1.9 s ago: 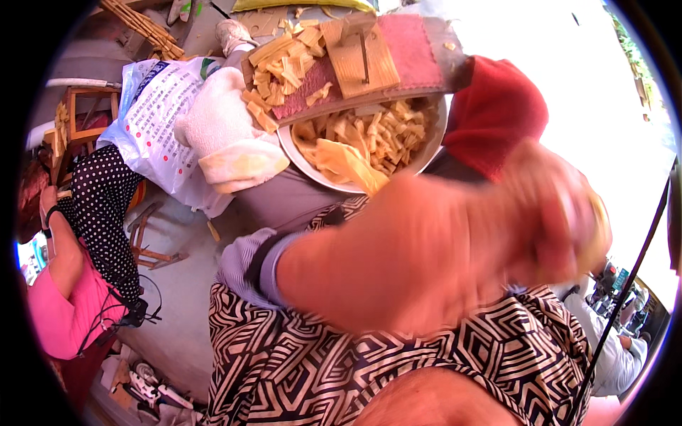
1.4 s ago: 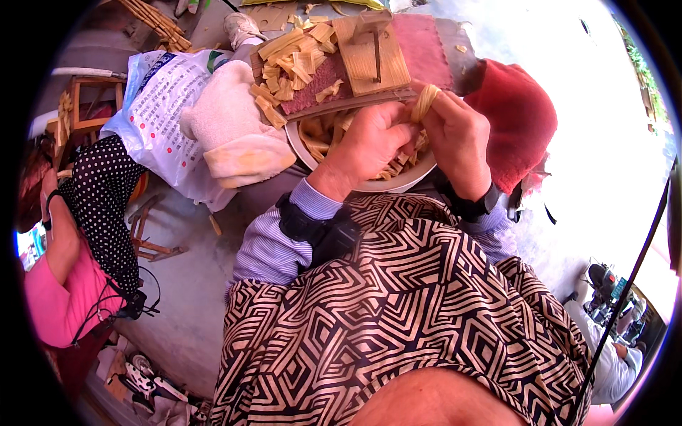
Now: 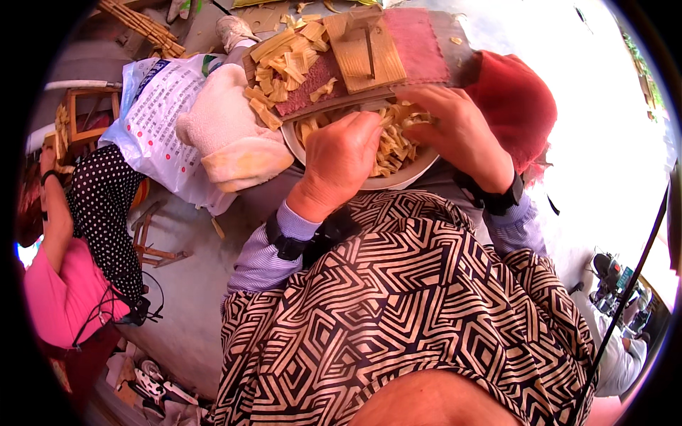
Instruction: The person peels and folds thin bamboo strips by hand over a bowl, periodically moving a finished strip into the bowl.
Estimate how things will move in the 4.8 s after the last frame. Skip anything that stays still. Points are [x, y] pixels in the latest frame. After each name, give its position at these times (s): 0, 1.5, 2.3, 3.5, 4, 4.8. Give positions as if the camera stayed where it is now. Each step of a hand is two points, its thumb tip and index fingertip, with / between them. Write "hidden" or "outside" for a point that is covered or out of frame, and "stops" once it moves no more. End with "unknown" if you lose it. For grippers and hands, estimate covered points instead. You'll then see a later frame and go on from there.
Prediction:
pale yellow bamboo strip: [392, 119] [389, 79] [382, 66] [403, 97] [393, 104] [398, 97]
left hand: [379, 127]/[379, 120] [374, 89]/[377, 86] [352, 54]/[349, 57] [395, 104]/[412, 106] [391, 127]/[394, 125] [392, 105]/[387, 95]
right hand: [415, 124]/[407, 99] [412, 79]/[404, 86] [406, 62]/[406, 61] [401, 99]/[396, 94] [399, 108]/[402, 105] [389, 108]/[384, 102]

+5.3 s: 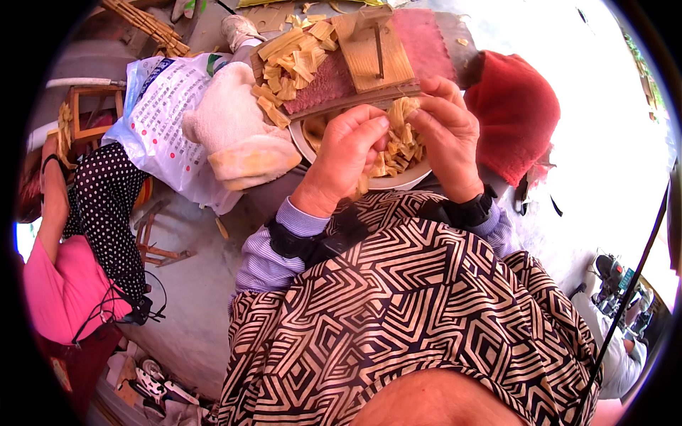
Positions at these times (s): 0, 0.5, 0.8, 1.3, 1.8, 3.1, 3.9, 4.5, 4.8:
pale yellow bamboo strip: [400, 114] [396, 113] [408, 107] [388, 117] [403, 119] [377, 62] [386, 105] [399, 114] [391, 119]
left hand: [384, 116]/[389, 124] [384, 111]/[386, 121] [396, 117]/[396, 125] [369, 121]/[365, 117] [379, 122]/[378, 116] [360, 61]/[358, 61] [364, 95]/[369, 109] [405, 133]/[411, 124] [389, 136]/[391, 132]
right hand: [406, 117]/[408, 108] [408, 122]/[410, 114] [413, 114]/[416, 108] [414, 128]/[413, 114] [424, 131]/[424, 112] [401, 54]/[396, 49] [404, 85]/[416, 93] [401, 120]/[389, 98] [394, 120]/[391, 112]

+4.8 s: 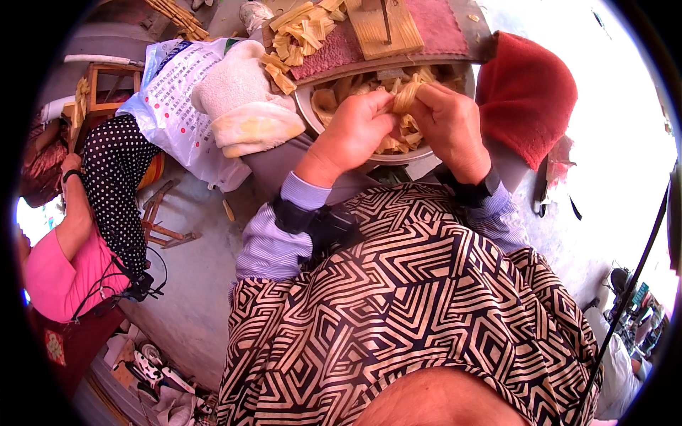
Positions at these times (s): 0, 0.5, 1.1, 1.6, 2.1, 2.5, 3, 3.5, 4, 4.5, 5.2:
pale yellow bamboo strip: [405, 97] [414, 101] [407, 91] [400, 110] [384, 114] [396, 109] [389, 81] [398, 98] [419, 115] [395, 95] [406, 94]
left hand: [402, 115]/[404, 111] [406, 114]/[413, 82] [397, 95]/[408, 93] [405, 126]/[408, 122] [365, 126]/[370, 129] [368, 118]/[367, 123] [345, 115]/[358, 107] [396, 109]/[398, 109] [387, 106]/[396, 117] [393, 95]/[400, 103] [386, 102]/[394, 102]
right hand: [407, 98]/[405, 90] [411, 95]/[395, 103] [411, 106]/[410, 97] [409, 114]/[408, 111] [450, 89]/[448, 67] [429, 108]/[436, 104] [439, 105]/[435, 108] [413, 119]/[414, 88] [408, 119]/[403, 107] [394, 141]/[384, 127] [438, 78]/[435, 81]

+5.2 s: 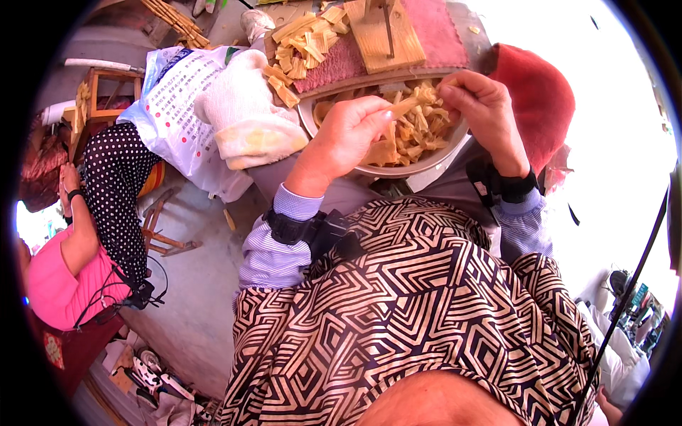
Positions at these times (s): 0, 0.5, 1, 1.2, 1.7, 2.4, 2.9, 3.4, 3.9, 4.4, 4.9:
pale yellow bamboo strip: [408, 104] [404, 42] [407, 49] hidden hidden hidden hidden hidden hidden hidden hidden
long pale yellow bamboo strip: hidden hidden hidden hidden hidden [376, 108] [464, 48] [387, 73] [383, 147] [274, 165] [234, 192]
left hand: [389, 112]/[396, 112] [378, 42]/[381, 43] [387, 43]/[383, 43] [356, 37]/[352, 42] [365, 78]/[350, 83] [353, 75]/[389, 78] [391, 17]/[461, 61] [170, 133]/[188, 144] [401, 167]/[388, 108] [154, 246]/[149, 225] [183, 259]/[180, 253]
right hand: [440, 87]/[436, 90] [442, 37]/[440, 47] [427, 46]/[432, 49] [438, 44]/[442, 46] [442, 107]/[437, 90] [388, 160]/[379, 120] [396, 88]/[406, 22] [582, 101]/[588, 79] [405, 138]/[401, 130] [402, 115]/[398, 111] [440, 62]/[430, 59]

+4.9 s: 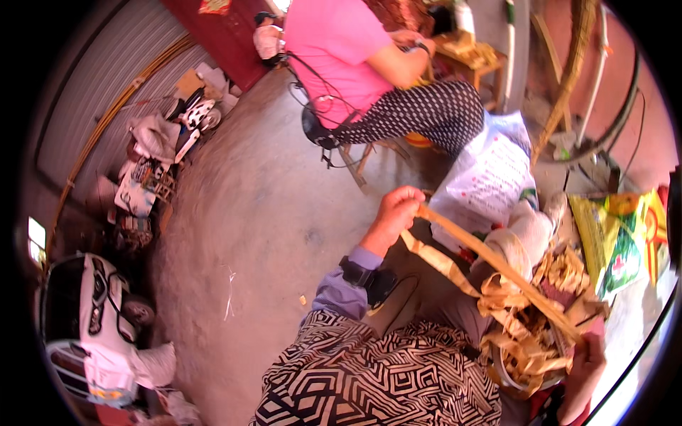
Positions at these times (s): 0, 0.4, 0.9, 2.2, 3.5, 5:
long pale yellow bamboo strip: [496, 264] [468, 296] [517, 355] [527, 357] [537, 367] [523, 306]
left hand: [409, 210]/[414, 207] [408, 234]/[406, 234] [524, 344]/[530, 336] [571, 351]/[561, 346] [524, 374]/[520, 382] [557, 350]/[546, 349]
right hand: [583, 347]/[583, 342] [544, 357]/[543, 354] [530, 343]/[530, 344] [558, 359]/[550, 358] [540, 360]/[547, 351] [556, 352]/[558, 352]

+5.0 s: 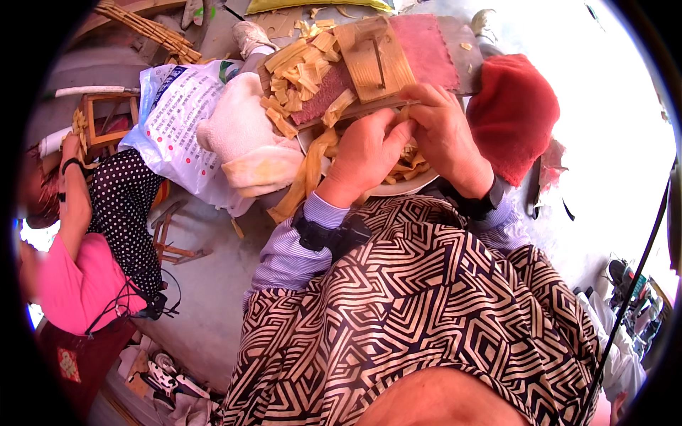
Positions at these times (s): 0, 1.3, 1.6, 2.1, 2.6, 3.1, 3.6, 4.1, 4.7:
long pale yellow bamboo strip: [314, 170] [414, 127] [412, 116] [395, 93] [385, 63] [381, 94] [402, 103] [418, 99] [405, 116]
left hand: [409, 122]/[401, 132] [394, 124]/[392, 124] [400, 123]/[401, 116] [378, 96]/[381, 95] [365, 66]/[368, 65] [372, 94]/[378, 95] [386, 93]/[395, 100] [414, 119]/[424, 113] [388, 121]/[394, 113]
right hand: [412, 121]/[413, 119] [439, 94]/[435, 91] [413, 120]/[401, 98] [419, 87]/[414, 89] [405, 60]/[402, 56] [424, 77]/[417, 72] [415, 86]/[419, 92] [420, 103]/[405, 85] [398, 112]/[394, 123]

